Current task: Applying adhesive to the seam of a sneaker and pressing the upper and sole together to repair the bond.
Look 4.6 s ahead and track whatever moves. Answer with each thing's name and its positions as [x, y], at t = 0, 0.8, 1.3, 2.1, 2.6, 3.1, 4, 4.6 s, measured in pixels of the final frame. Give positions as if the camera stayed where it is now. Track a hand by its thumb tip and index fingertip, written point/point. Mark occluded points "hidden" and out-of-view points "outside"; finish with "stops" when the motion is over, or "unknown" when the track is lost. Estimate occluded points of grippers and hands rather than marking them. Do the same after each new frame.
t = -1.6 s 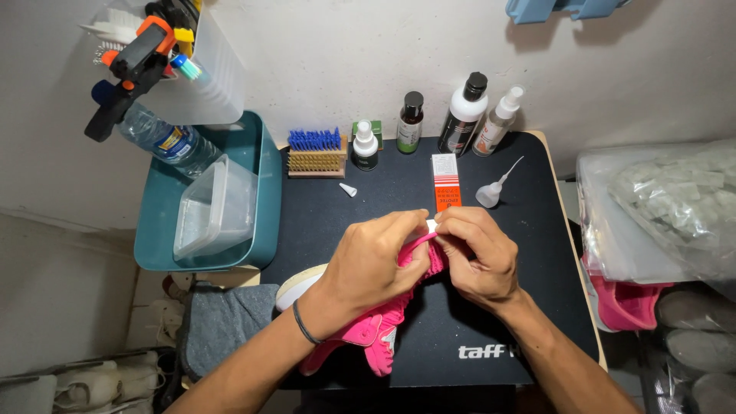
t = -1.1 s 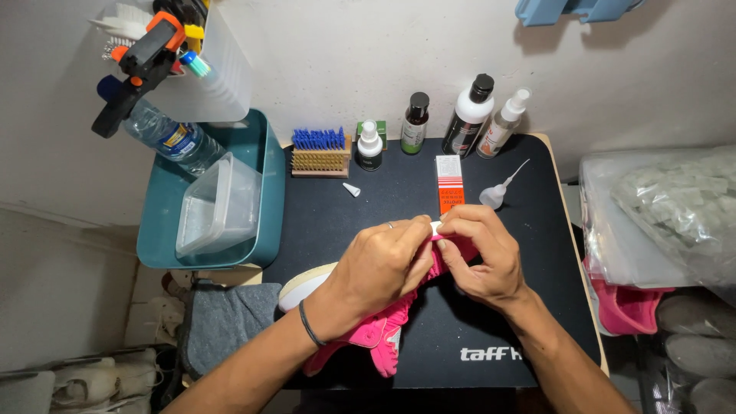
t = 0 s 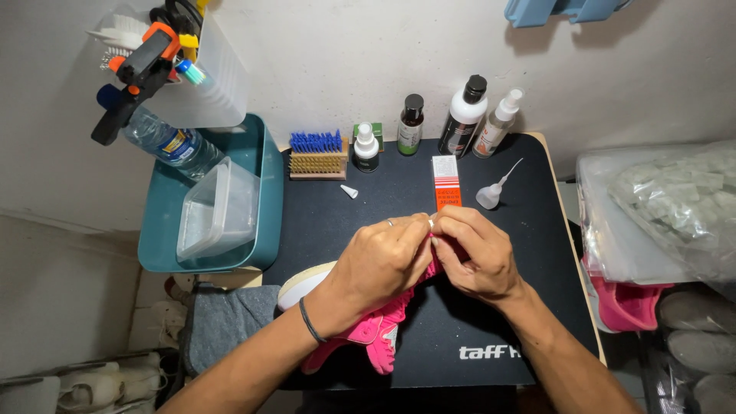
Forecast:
pink sneaker with white sole: [379, 307] [385, 311] [385, 309] [385, 310] [384, 309] [382, 308] [374, 278] [398, 296]
left hand: [429, 235]/[425, 233] [435, 243]/[437, 237] [434, 241]/[438, 233] [436, 242]/[436, 234] [434, 238]/[436, 234] [434, 241]/[435, 235] [406, 223]/[407, 244] [390, 226]/[404, 237]
right hand: [432, 232]/[430, 230] [439, 237]/[445, 231] [441, 234]/[444, 232] [440, 231]/[443, 233] [441, 231]/[444, 232] [441, 235]/[440, 233] [440, 220]/[448, 210] [410, 255]/[416, 219]

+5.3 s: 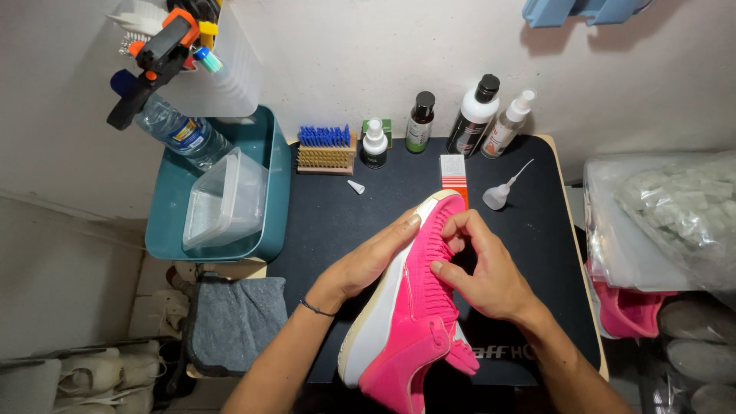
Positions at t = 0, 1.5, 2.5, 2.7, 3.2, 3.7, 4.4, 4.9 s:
pink sneaker with white sole: [411, 301] [409, 305] [401, 306] [397, 301] [392, 288] stops
small glue bottle with long thin nozzle: [497, 195] [497, 195] [497, 195] [497, 195] [497, 195] [497, 195] [497, 195] [496, 218]
left hand: [416, 226]/[439, 221] [418, 248]/[426, 228] [419, 241]/[420, 233] [414, 237]/[419, 231] [409, 230]/[416, 232] [405, 232]/[412, 235] stops
right hand: [436, 266]/[446, 239] [427, 241]/[446, 254] [425, 234]/[448, 259] [423, 232]/[443, 255] [424, 245]/[409, 231] [424, 249]/[408, 229] [503, 221]/[546, 199] [480, 225]/[493, 219]

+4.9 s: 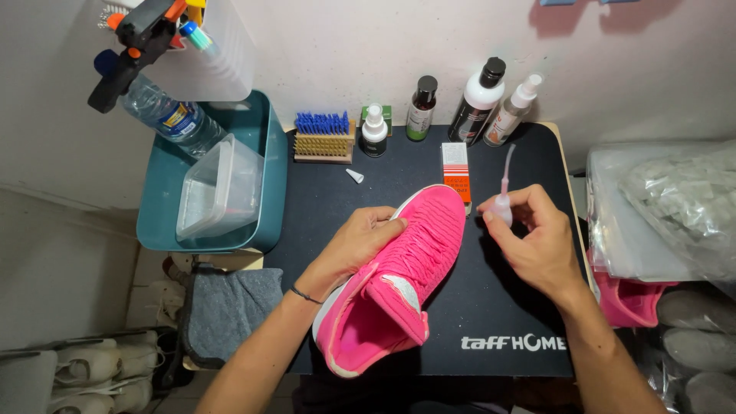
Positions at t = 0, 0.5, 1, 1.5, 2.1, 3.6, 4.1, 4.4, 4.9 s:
left hand: [407, 226]/[416, 229] [408, 225]/[415, 228] [407, 219]/[413, 234] [407, 220]/[401, 241] [408, 221]/[403, 241] [408, 221]/[398, 242] [408, 220]/[405, 241] stops
right hand: [484, 215]/[498, 210] [497, 221]/[501, 203] [502, 201]/[494, 196] [494, 201]/[487, 200] [497, 197]/[490, 195] [498, 195]/[489, 195] [499, 197]/[492, 194] [502, 198]/[496, 198] [503, 197]/[497, 197]

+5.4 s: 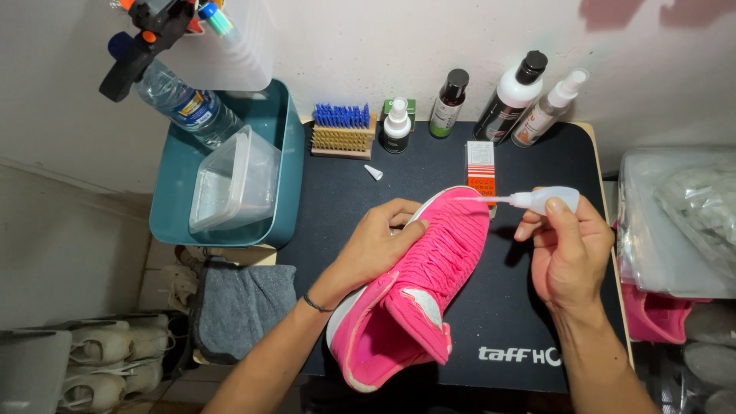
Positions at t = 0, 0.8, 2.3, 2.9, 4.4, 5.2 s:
pink sneaker with white sole: [411, 284] [426, 308] [423, 327] [426, 327] [430, 332] [439, 333]
left hand: [426, 222]/[431, 216] [453, 228]/[438, 242] [471, 258]/[468, 244] [475, 256]/[475, 256] [478, 263]/[481, 260] [479, 261]/[481, 249]
right hand: [550, 202]/[536, 201] [530, 203]/[546, 191] [484, 248]/[487, 248] [479, 250]/[483, 242] [487, 257]/[484, 257] [490, 256]/[492, 255]

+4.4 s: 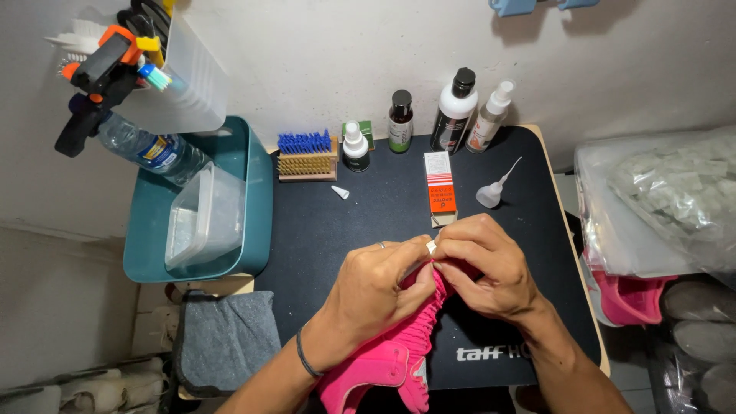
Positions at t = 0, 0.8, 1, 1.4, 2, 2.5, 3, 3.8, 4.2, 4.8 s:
left hand: [429, 265]/[432, 262] [431, 263]/[429, 252] [433, 263]/[431, 248] [435, 260]/[431, 264] [434, 262]/[432, 260] [437, 262]/[437, 253] [429, 259]/[428, 265] [426, 264]/[421, 271] stops

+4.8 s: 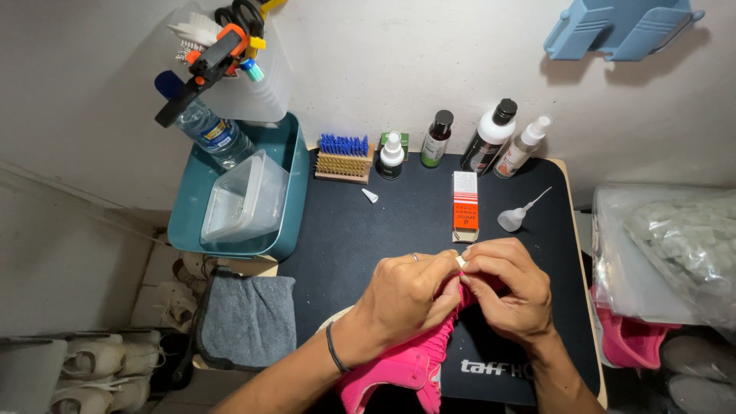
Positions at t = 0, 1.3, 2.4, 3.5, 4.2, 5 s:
pink sneaker with white sole: [409, 344] [381, 317] [385, 321] [378, 313] stops
left hand: [451, 271]/[447, 277] [418, 258]/[420, 244] [415, 258]/[420, 254] [421, 253]/[414, 262] [412, 254]/[414, 254] [417, 256]/[416, 260]
right hand: [464, 270]/[466, 267] [424, 248]/[426, 247] stops

